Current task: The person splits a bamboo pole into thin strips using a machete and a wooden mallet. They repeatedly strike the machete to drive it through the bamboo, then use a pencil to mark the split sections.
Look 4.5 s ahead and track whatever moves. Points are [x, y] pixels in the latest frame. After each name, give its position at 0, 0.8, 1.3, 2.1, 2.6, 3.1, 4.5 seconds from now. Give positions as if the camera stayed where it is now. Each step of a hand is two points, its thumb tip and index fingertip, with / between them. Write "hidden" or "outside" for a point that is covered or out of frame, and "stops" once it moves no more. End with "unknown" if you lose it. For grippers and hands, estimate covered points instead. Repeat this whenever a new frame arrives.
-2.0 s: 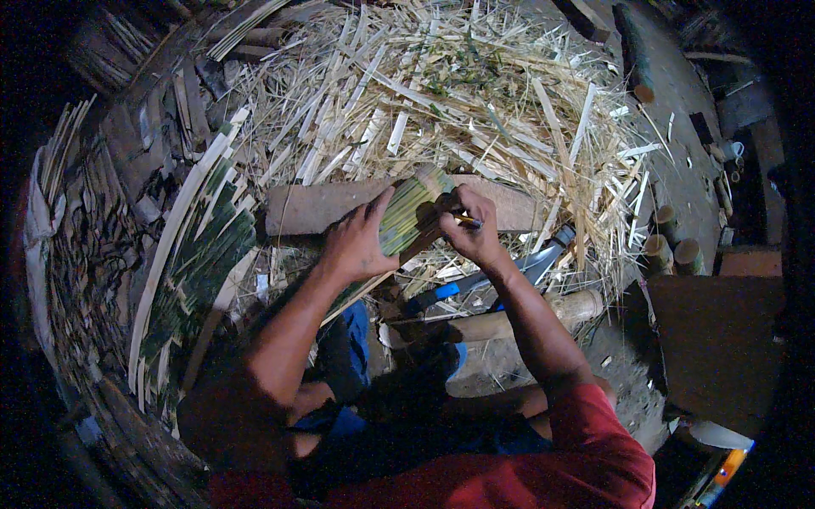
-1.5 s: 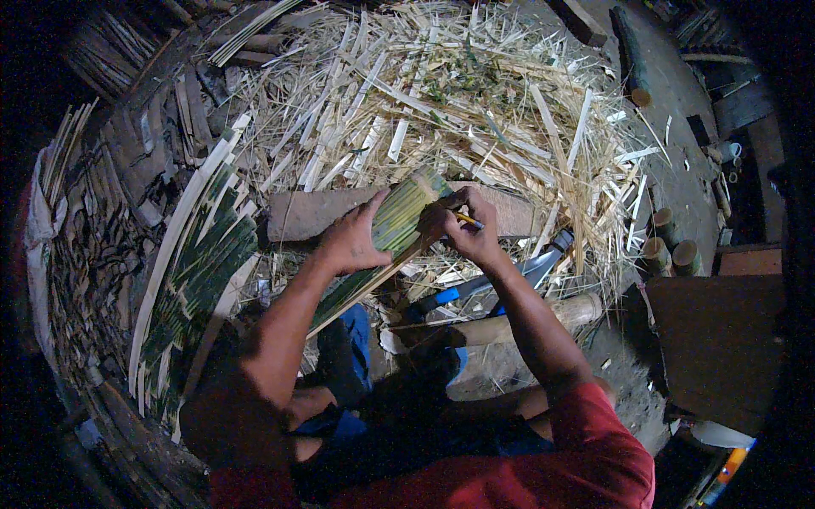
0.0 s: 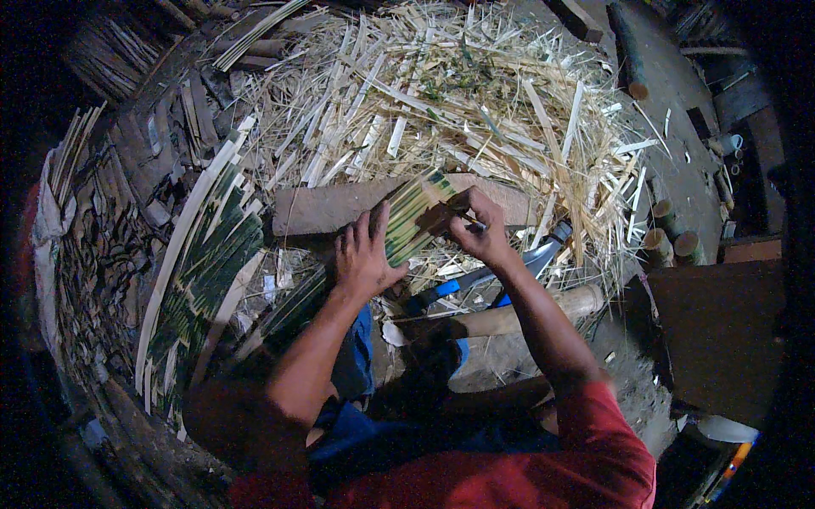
split green bamboo pole: [395, 237] [395, 234] [394, 237] [380, 230] [381, 232] [371, 236] [384, 237]
yellow pencil: [472, 221] [468, 209] [464, 225] [459, 221] [460, 212] [466, 194] [466, 213]
left hand: [401, 264]/[382, 202] [403, 268]/[385, 204] [403, 264]/[383, 203] [390, 253]/[371, 187] [390, 253]/[372, 186] [394, 258]/[384, 196] [386, 261]/[373, 199]
right hand: [452, 219]/[459, 213] [443, 207]/[451, 202] [445, 225]/[449, 218] [442, 219]/[444, 210] [437, 212]/[445, 205] [445, 191]/[451, 190] [447, 209]/[448, 199]

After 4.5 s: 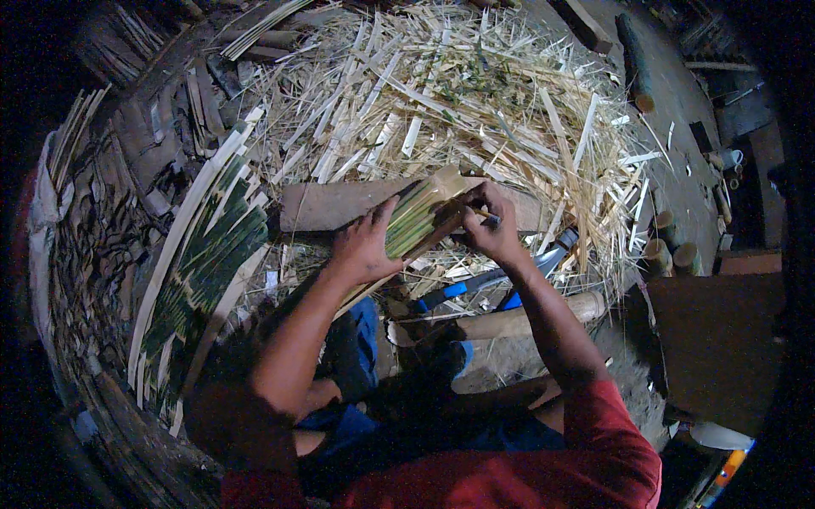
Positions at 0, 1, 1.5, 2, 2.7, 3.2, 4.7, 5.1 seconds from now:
split green bamboo pole: [397, 237] [400, 235] [403, 230] [402, 233] [400, 225] [386, 221] [345, 252] [345, 252]
yellow pencil: [483, 216] [474, 198] [484, 226] [473, 216] [478, 212] [460, 207] hidden hidden
machete with blue and black handle: [476, 281] [476, 281] [476, 281] [476, 281] [476, 281] [476, 281] [510, 276] [477, 283]
left hand: [398, 261]/[388, 197] [399, 257]/[386, 197] [406, 260]/[403, 199] [403, 262]/[408, 202] [401, 257]/[401, 191] [395, 251]/[391, 182] [478, 309]/[490, 284] [428, 308]/[436, 290]
right hand: [464, 212]/[466, 202] [456, 202]/[459, 193] [469, 222]/[471, 212] [455, 213]/[453, 205] [459, 204]/[460, 195] [440, 209]/[441, 198] [539, 290]/[538, 286] [489, 288]/[485, 283]

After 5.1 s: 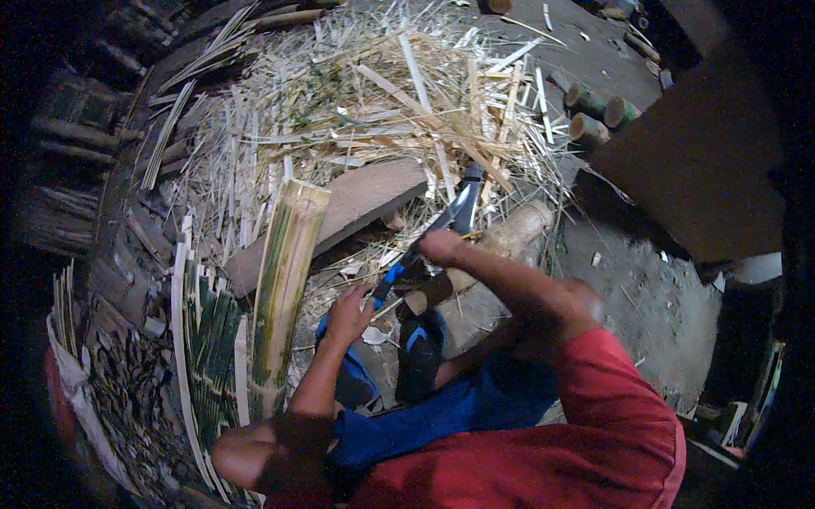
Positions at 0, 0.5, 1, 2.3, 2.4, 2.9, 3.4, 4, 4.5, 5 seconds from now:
split green bamboo pole: [281, 290] [281, 286] [314, 323] [280, 236] [289, 242] stops
machete with blue and black handle: [410, 257] [384, 265] [334, 284] [330, 186] [335, 177] [342, 226] [234, 271] [166, 269] [180, 311] [194, 373]
wooden log mallet: [490, 251] [490, 251] [490, 251] [490, 251] [490, 251] [489, 247] [393, 121] [263, 176] [253, 277] [235, 354]
left hand: [371, 301]/[371, 282] [276, 306]/[270, 298] [307, 380]/[290, 363] [307, 282]/[292, 266] [318, 267]/[300, 255] [323, 294]/[308, 276] [224, 326]/[212, 304] [103, 251]/[118, 237] [119, 288]/[131, 293] [142, 339]/[156, 347]
right hand: [429, 255]/[426, 253] [391, 269]/[376, 256] [324, 302]/[310, 285] [310, 262]/[288, 259] [324, 247]/[295, 228] [452, 244]/[450, 254] [407, 196]/[426, 165] [337, 193]/[342, 152] [318, 287]/[309, 254] [276, 362]/[278, 334]

